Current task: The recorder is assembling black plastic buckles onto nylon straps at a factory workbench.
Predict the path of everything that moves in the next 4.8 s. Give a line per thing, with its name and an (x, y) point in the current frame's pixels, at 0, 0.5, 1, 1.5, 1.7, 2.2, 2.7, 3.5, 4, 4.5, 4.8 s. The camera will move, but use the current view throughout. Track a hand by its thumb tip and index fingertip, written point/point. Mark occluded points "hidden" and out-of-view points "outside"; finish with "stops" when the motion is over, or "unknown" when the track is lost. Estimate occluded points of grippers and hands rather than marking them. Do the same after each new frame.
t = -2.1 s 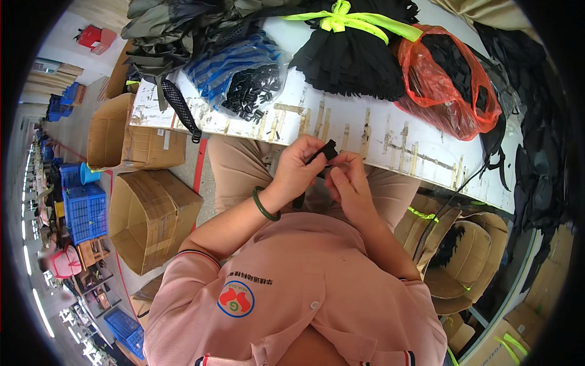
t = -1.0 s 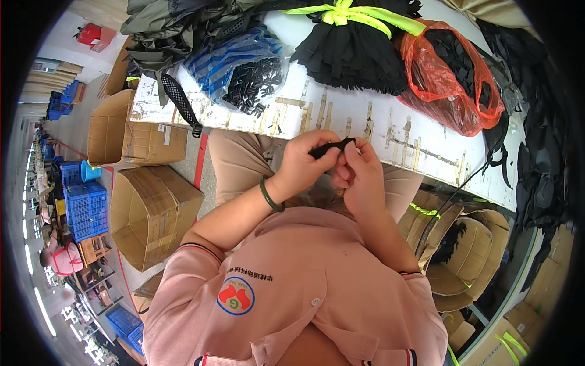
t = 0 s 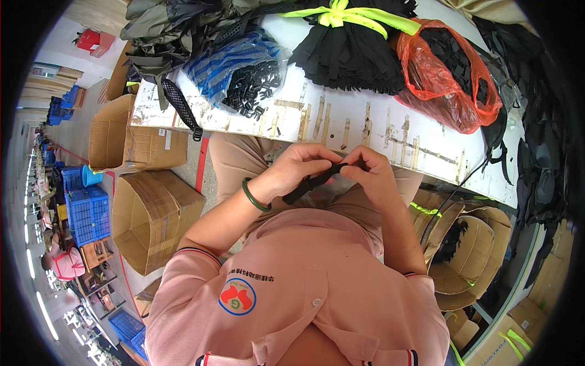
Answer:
black nylon strap: (315, 180) (307, 189) (354, 171) (311, 167) (314, 167) (314, 167) hidden hidden hidden hidden hidden
black nylon strap: hidden hidden hidden hidden hidden (324, 108) (376, 125) (472, 30) (452, 86) (359, 160) (327, 177)
left hand: (330, 162)/(337, 162) (334, 169)/(335, 164) (335, 180)/(339, 184) (333, 83)/(324, 77) (334, 87)/(326, 72) (324, 122)/(326, 111) (317, 176)/(322, 166) (344, 47)/(340, 47) (287, 72)/(280, 70) (266, 122)/(264, 107) (270, 118)/(267, 108)
right hand: (342, 172)/(347, 169) (341, 170)/(348, 170) (396, 160)/(398, 167) (317, 180)/(321, 166) (323, 180)/(325, 173) (335, 155)/(331, 157) (382, 85)/(379, 87) (504, 14)/(506, 20) (498, 54)/(488, 47) (381, 116)/(379, 120) (325, 147)/(326, 143)

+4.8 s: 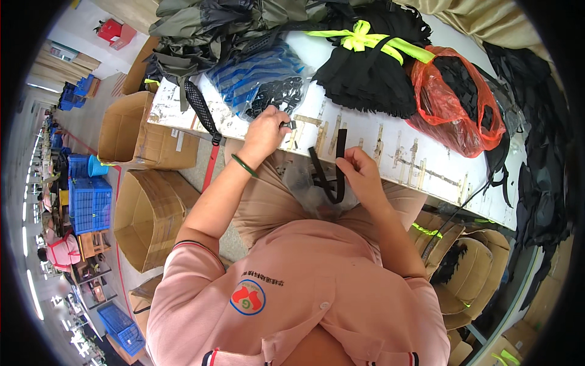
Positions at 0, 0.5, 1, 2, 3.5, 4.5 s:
black nylon strap: (339, 192) (339, 186) (344, 180) (342, 191) (333, 189) (329, 187)
black plastic buckle: (288, 124) (328, 149) (340, 160) (343, 155) (345, 169) (348, 157)
left hand: (288, 131)/(287, 122) (328, 151)/(328, 150) (334, 162)/(336, 159) (335, 160)/(334, 155) (338, 181)/(339, 175) (340, 166)/(347, 173)
right hand: (340, 164)/(341, 160) (339, 165)/(339, 170) (351, 163)/(349, 162) (341, 169)/(345, 174) (351, 173)/(355, 169) (397, 147)/(397, 140)

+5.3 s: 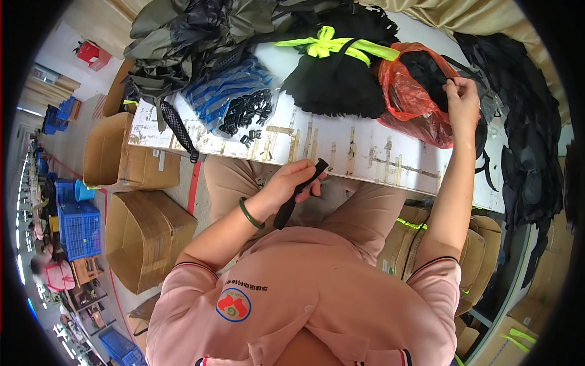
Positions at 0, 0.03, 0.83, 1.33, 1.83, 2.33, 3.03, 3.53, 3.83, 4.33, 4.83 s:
black nylon strap: (296, 192) (296, 192) (289, 212) (283, 221) (308, 173) (308, 174) (313, 172) (319, 210) (298, 201) (303, 209) (318, 186)
black plastic buckle: (322, 164) (321, 164) (320, 182) hidden hidden hidden hidden hidden hidden hidden hidden
small black strap fitting: (452, 82) (452, 83) hidden hidden (321, 178) (319, 177) (330, 169) (337, 179) (341, 185) stops
left hand: (313, 168)/(322, 178) (313, 168)/(322, 178) (316, 186)/(318, 189) (316, 191)/(316, 190) (312, 174)/(315, 168) (311, 175)/(312, 166) (319, 174)/(319, 166) (317, 216)/(319, 208) (318, 187)/(319, 184) (317, 189)/(322, 185) (319, 190)/(316, 189)
right hand: (447, 83)/(450, 83) (446, 84)/(448, 84) (335, 188)/(329, 178) (334, 192)/(323, 185) (327, 184)/(329, 176) (319, 181)/(321, 177) (329, 174)/(330, 170) (323, 203)/(329, 195) (330, 190)/(331, 185) (331, 186)/(332, 183) (333, 185)/(337, 182)

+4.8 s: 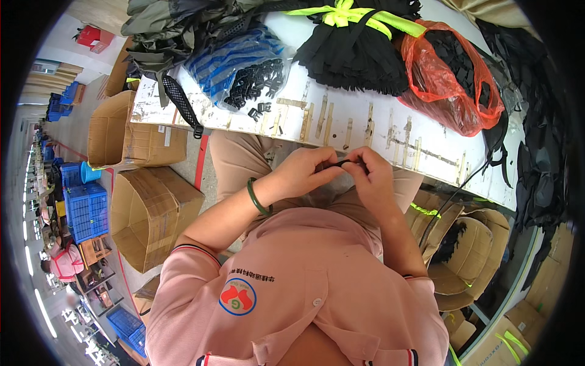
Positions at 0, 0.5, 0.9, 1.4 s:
black nylon strap: (333, 165) (372, 168) (315, 166) hidden
black nylon strap: (365, 19) (365, 19) (365, 19) (360, 142)
left hand: (333, 170)/(330, 168) (325, 178)/(329, 176) (336, 76)/(328, 69) (316, 190)/(315, 182)
right hand: (349, 165)/(354, 162) (427, 166)/(425, 172) (329, 171)/(334, 158) (387, 89)/(379, 90)

